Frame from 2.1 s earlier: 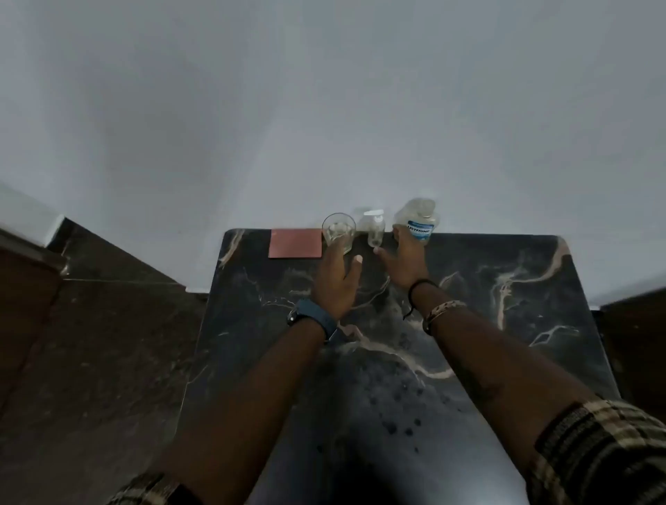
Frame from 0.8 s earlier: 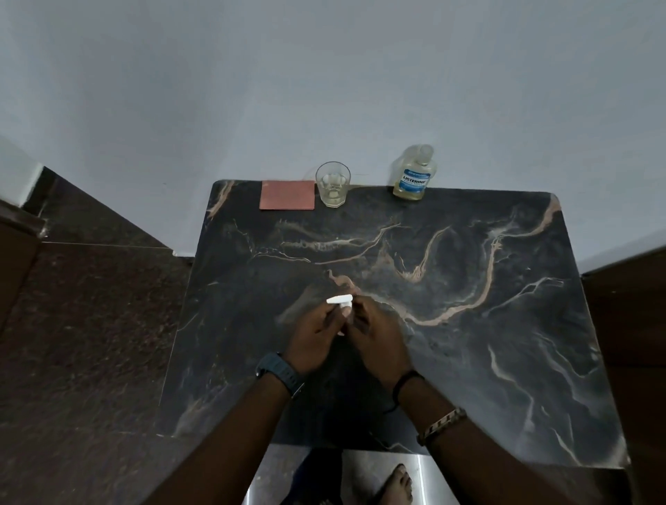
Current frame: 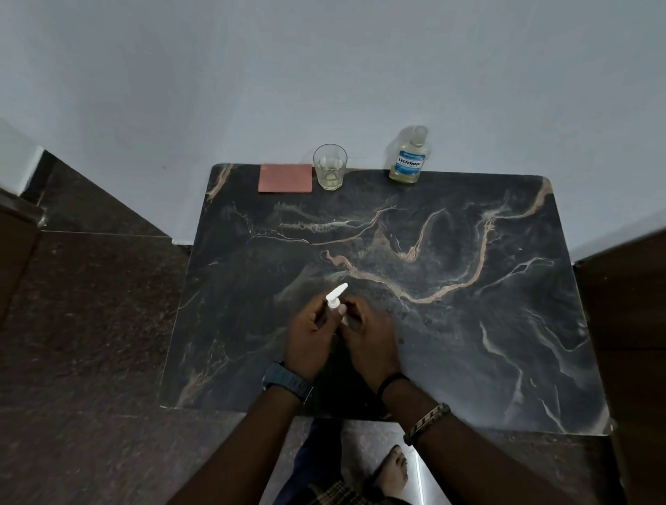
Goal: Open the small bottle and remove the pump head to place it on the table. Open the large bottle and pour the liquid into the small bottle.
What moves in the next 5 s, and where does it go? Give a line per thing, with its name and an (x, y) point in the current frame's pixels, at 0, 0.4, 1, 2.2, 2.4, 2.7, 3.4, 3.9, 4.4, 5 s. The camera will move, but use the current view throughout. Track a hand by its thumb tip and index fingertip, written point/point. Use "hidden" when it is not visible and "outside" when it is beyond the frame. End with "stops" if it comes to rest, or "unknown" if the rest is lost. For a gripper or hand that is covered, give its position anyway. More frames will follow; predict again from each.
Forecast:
small clear bottle: (339, 318) (337, 307) (339, 300) stops
white pump head: (335, 298) (317, 278) (293, 288) (299, 288) (299, 289) (299, 286) (320, 306) stops
large Listerine bottle: (410, 160) (410, 160) (410, 160) (410, 160) (410, 160) (410, 160) (420, 174) (429, 252) (429, 305) (432, 329)
translucent white bottle cap: (419, 134) (419, 134) (419, 134) (419, 134) (419, 134) (419, 133) (436, 147) (438, 230) (437, 297) (446, 328)
left hand: (340, 305)/(343, 290) (340, 275)/(318, 276) (313, 283)/(293, 294) (314, 281)/(295, 297) (312, 284)/(295, 296) (310, 281)/(291, 294) (349, 221)/(341, 223) (435, 248)/(427, 214) (437, 303)/(436, 287) (447, 328)/(432, 319)
right hand: (339, 314)/(337, 300) (330, 308)/(339, 296) (330, 309)/(341, 292) (399, 236)/(406, 231) (408, 189)/(432, 176) (397, 170)/(422, 151) (417, 183)/(436, 171) (429, 266)/(437, 246) (427, 318)/(429, 294) (434, 331)/(435, 316)

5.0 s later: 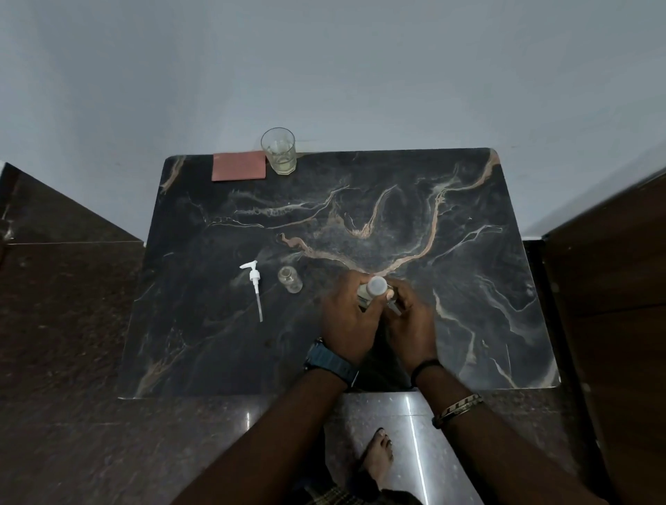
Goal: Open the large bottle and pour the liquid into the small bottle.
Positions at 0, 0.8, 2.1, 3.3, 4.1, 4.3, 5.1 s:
small clear bottle: (290, 279) (290, 279) (290, 279) (288, 282) (305, 261) (303, 260) (307, 256)
large Listerine bottle: (377, 296) (377, 295) (406, 281) (358, 259) (349, 244) (347, 242) (351, 233)
translucent white bottle cap: (377, 286) (374, 284) (359, 326) stops
left hand: (385, 290)/(371, 283) (382, 285)/(375, 273) (361, 334)/(359, 326) (302, 290)/(288, 271) (316, 269)/(307, 246) (314, 267)/(305, 246) (317, 262)/(307, 241)
right hand: (378, 297)/(377, 282) (373, 301)/(373, 283) (396, 291)/(403, 273) (355, 273)/(363, 250) (359, 258)/(340, 228) (360, 252)/(339, 225) (363, 241)/(339, 219)

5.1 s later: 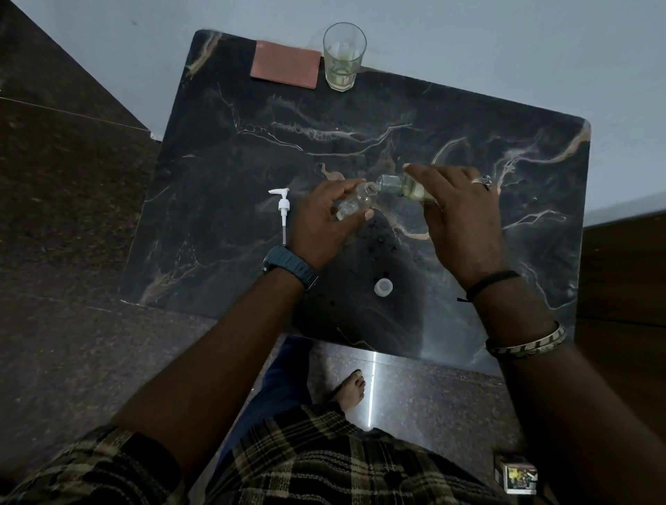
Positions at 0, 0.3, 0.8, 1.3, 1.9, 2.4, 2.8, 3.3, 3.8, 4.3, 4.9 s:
large Listerine bottle: (429, 190) (430, 188) (434, 186) (436, 183) (437, 180) (438, 178) (438, 177) (437, 174) stops
right hand: (434, 200)/(414, 167) (436, 197)/(415, 164) (440, 195)/(416, 165) (443, 193)/(416, 161) (444, 189)/(416, 158) (444, 189)/(416, 159) (444, 186)/(415, 156) (444, 186)/(414, 155) (443, 184)/(413, 154) stops

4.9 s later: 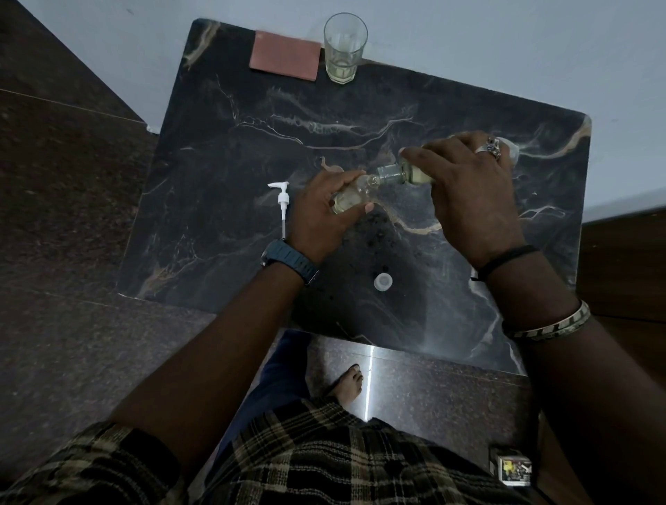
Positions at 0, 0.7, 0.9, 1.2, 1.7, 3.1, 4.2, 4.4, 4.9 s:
large Listerine bottle: (439, 165) (437, 162) (437, 162) (436, 161) (436, 160) (438, 158) (435, 157) stops
right hand: (442, 173)/(412, 147) (440, 172)/(410, 147) (439, 172)/(409, 147) (438, 172)/(408, 147) (436, 172)/(407, 147) (438, 168)/(405, 145) (436, 164)/(399, 150) (437, 164)/(397, 149) (432, 160)/(393, 147)

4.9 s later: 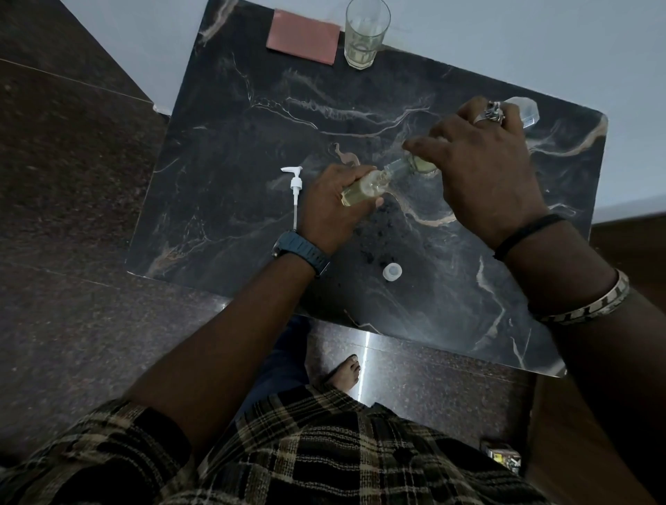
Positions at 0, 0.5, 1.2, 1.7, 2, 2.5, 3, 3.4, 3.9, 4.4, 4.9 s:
small clear bottle: (365, 187) (366, 188) (363, 190) (361, 189) (356, 191) stops
large Listerine bottle: (456, 142) (455, 139) (451, 139) (446, 136) (440, 138) (434, 138) (433, 137) (432, 138) (431, 139) (432, 142) (436, 144)
left hand: (379, 199)/(372, 170) (380, 199)/(373, 167) (377, 202)/(370, 173) (375, 201)/(369, 172) (370, 203)/(364, 174) stops
right hand: (455, 149)/(416, 134) (451, 145)/(416, 135) (442, 149)/(411, 138) (434, 147)/(406, 139) (428, 147)/(401, 140) (421, 153)/(397, 145) (420, 152)/(397, 145) (419, 149)/(395, 142) (417, 150)/(395, 143) (418, 153)/(397, 149) (427, 152)/(399, 146)

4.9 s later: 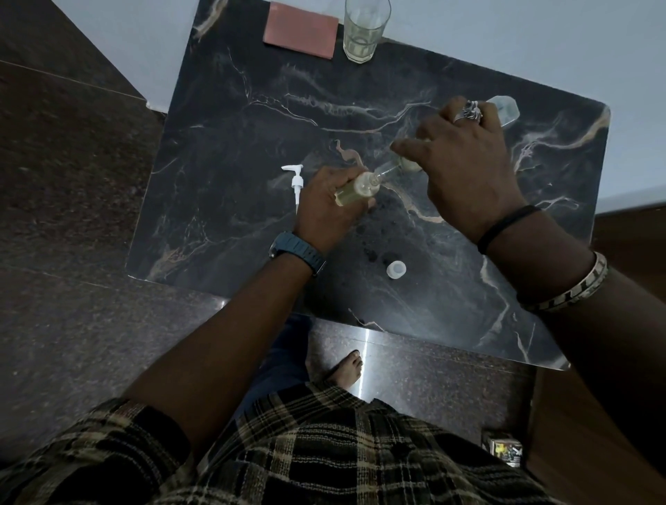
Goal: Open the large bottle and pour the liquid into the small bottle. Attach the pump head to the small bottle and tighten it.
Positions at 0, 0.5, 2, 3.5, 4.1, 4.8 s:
white pump head: (298, 182) (298, 182) (298, 182) (346, 126) (361, 144) (362, 190)
large Listerine bottle: (442, 142) (438, 172) (458, 216) stops
left hand: (370, 202)/(364, 174) (375, 198)/(368, 175) (341, 210)/(346, 177) (345, 123)/(342, 119) (358, 147)/(355, 142) (365, 194)/(371, 169)
right hand: (434, 150)/(404, 144) (430, 177)/(408, 157) (441, 214)/(481, 193) (351, 206)/(360, 188) (351, 205)/(357, 189) (362, 200)/(360, 179)

